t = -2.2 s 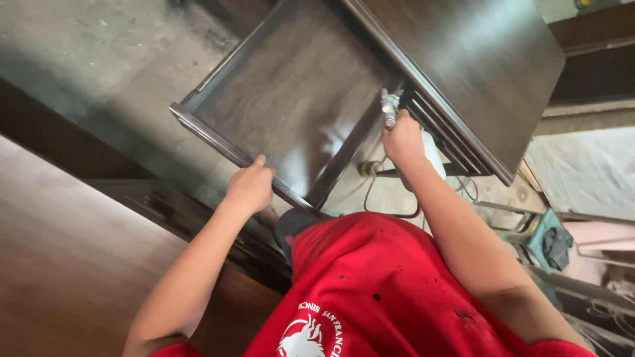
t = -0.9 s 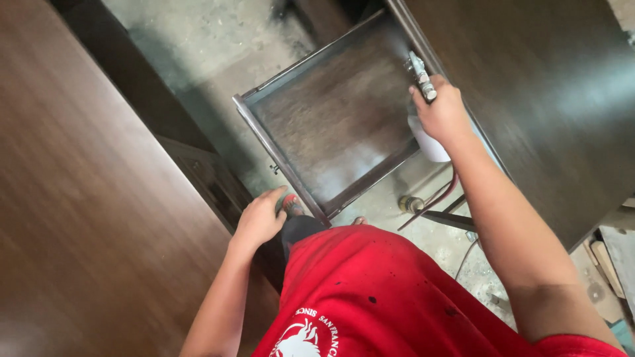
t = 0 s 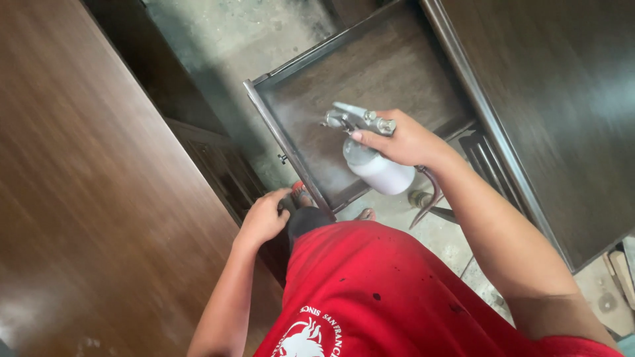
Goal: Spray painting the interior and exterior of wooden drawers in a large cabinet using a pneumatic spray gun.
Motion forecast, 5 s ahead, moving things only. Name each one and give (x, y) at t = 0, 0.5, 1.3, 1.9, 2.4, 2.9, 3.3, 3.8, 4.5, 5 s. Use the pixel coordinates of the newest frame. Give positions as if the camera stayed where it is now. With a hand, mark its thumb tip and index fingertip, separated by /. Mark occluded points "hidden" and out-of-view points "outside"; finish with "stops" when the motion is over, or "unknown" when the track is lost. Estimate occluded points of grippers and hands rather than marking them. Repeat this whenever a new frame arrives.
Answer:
metal spray gun with paint cup: (369, 147) (427, 127) (429, 162) (408, 187) (405, 159) (406, 126) (455, 186) (415, 139) (403, 210) (452, 162)
dark red air hose: (433, 200) (443, 219) (464, 237) (466, 242) (491, 223) (480, 195) (529, 215) (496, 195) (464, 261) (470, 247)
left hand: (284, 212)/(290, 192) (279, 202)/(287, 184) (275, 213)/(283, 200) (311, 286)/(313, 267) (305, 285)/(316, 271) (329, 305)/(338, 291) (387, 319)/(388, 304) (398, 346)/(402, 335) (307, 301)/(309, 275) (295, 287)/(306, 267)
right hand: (355, 135)/(363, 143) (411, 106)/(420, 110) (421, 139)/(430, 151) (394, 173)/(398, 182) (373, 157)/(393, 154) (379, 125)/(400, 118) (433, 201)/(435, 190) (382, 144)/(401, 137) (389, 183)/(396, 200) (443, 131)/(451, 144)

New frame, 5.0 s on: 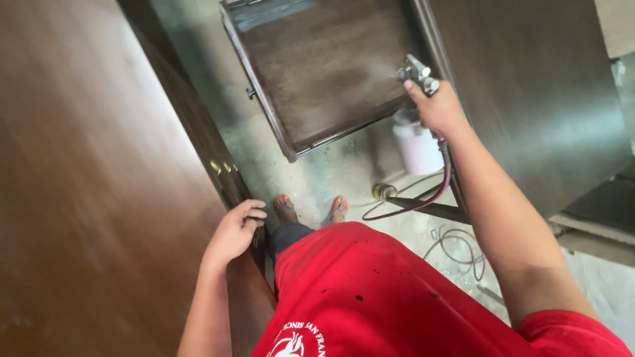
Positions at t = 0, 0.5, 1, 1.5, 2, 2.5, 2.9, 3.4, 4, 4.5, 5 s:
metal spray gun with paint cup: (417, 117) (449, 117) (407, 144) (391, 159) (438, 190) (414, 210) (351, 186) (252, 67) outside outside outside
dark wooden drawer with small knob: (327, 61) (327, 61) (327, 61) (327, 61) (336, 60) (377, 44) (380, 37) (380, 37) (365, 79) (349, 71) (341, 70)
dark red air hose: (427, 201) (411, 217) (416, 220) (409, 218) (409, 240) (344, 192) (310, 133) (282, 48) (255, 16) outside outside
left hand: (250, 223)/(264, 206) (242, 209)/(259, 193) (246, 204)/(261, 191) (250, 119)/(242, 94) (258, 99)/(260, 91) (299, 85)/(307, 79) outside outside (291, 103)/(291, 111) (248, 108)/(244, 116) (224, 61)/(214, 66)
right hand: (411, 84)/(417, 100) (412, 99)/(429, 105) (390, 119)/(402, 128) (395, 148)/(401, 169) (461, 195)/(446, 201) (441, 222)/(427, 223) (368, 210)/(361, 207) (255, 80)/(246, 80) outside outside outside

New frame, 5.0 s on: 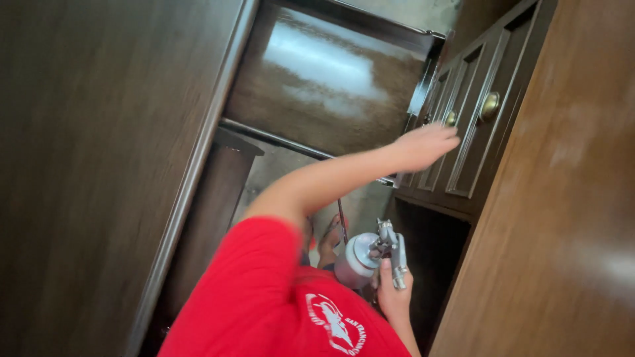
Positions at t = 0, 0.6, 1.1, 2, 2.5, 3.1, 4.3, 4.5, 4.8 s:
metal spray gun with paint cup: (373, 254) (377, 240) (348, 123) (347, 118) (317, 88) (310, 72) (364, 202) (342, 243) (351, 280)
dark red air hose: (341, 218) (356, 295) (320, 236) (321, 230) (315, 206) (295, 200) (312, 279) (298, 299) (294, 318)
left hand: (434, 148)/(447, 148) (329, 250)/(327, 249) (275, 253)/(263, 253) (270, 249)/(257, 250) (265, 247)/(266, 249) (254, 243)/(249, 250) (252, 264)/(256, 257) (259, 265)/(266, 257) (259, 276)/(262, 266)
right hand: (386, 259)/(373, 257) (411, 250)/(394, 249) (357, 79)/(354, 94) (348, 73)/(345, 92) (310, 44)/(314, 65) (304, 26)/(312, 49) (381, 185)/(399, 197) (362, 239)/(355, 247) (361, 277)/(352, 280)

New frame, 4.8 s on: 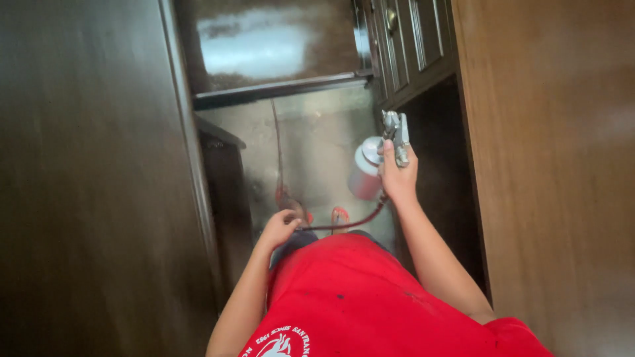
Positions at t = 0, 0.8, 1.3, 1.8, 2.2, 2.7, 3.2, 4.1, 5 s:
metal spray gun with paint cup: (379, 153) (365, 162) (288, 164) (255, 145) (352, 144) (391, 177) (425, 142) (407, 121) (346, 156)
dark wooden drawer with small knob: (278, 35) (278, 35) (278, 35) (278, 35) (278, 35) (278, 35) (265, 22) (239, 34) (232, 40)
dark red air hose: (349, 225) (325, 234) (320, 236) (315, 213) (331, 236) (357, 225) (381, 156) (370, 139) (319, 152)
left hand: (300, 219)/(298, 213) (281, 270)/(276, 260) (279, 277)/(276, 264) (294, 277)/(289, 263) (284, 254)/(286, 238) (335, 144)/(333, 140) (397, 28)/(391, 28) (328, 25)/(333, 25) (325, 212)/(326, 205)
right hand: (386, 143)/(381, 154) (372, 141)/(371, 150) (276, 153)/(289, 158) (238, 127)/(249, 134) (349, 114)/(350, 123) (390, 157)/(391, 170) (428, 135)/(423, 134) (411, 117)/(407, 123) (340, 152)/(341, 148)

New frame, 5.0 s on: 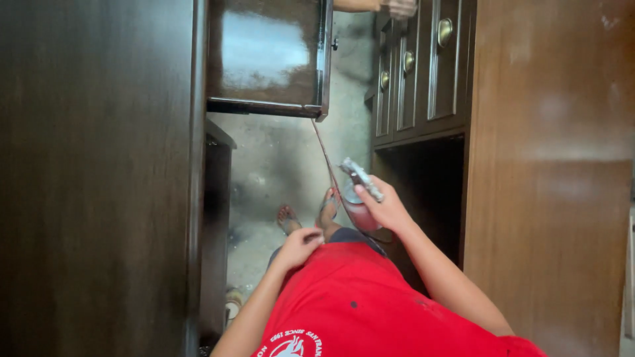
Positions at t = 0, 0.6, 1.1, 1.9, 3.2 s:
metal spray gun with paint cup: (361, 193) (299, 213) (324, 233) (364, 242) (382, 185)
dark red air hose: (335, 183) (332, 186) (336, 196) (341, 232) (328, 192)
left hand: (322, 241)/(324, 232) (323, 243)/(331, 236) (348, 267)/(353, 262) (330, 265)/(328, 255) (278, 224)/(274, 225)
right hand: (357, 190)/(357, 184) (292, 221)/(294, 206) (320, 236)/(320, 228) (359, 227)/(361, 228) (398, 163)/(389, 172)

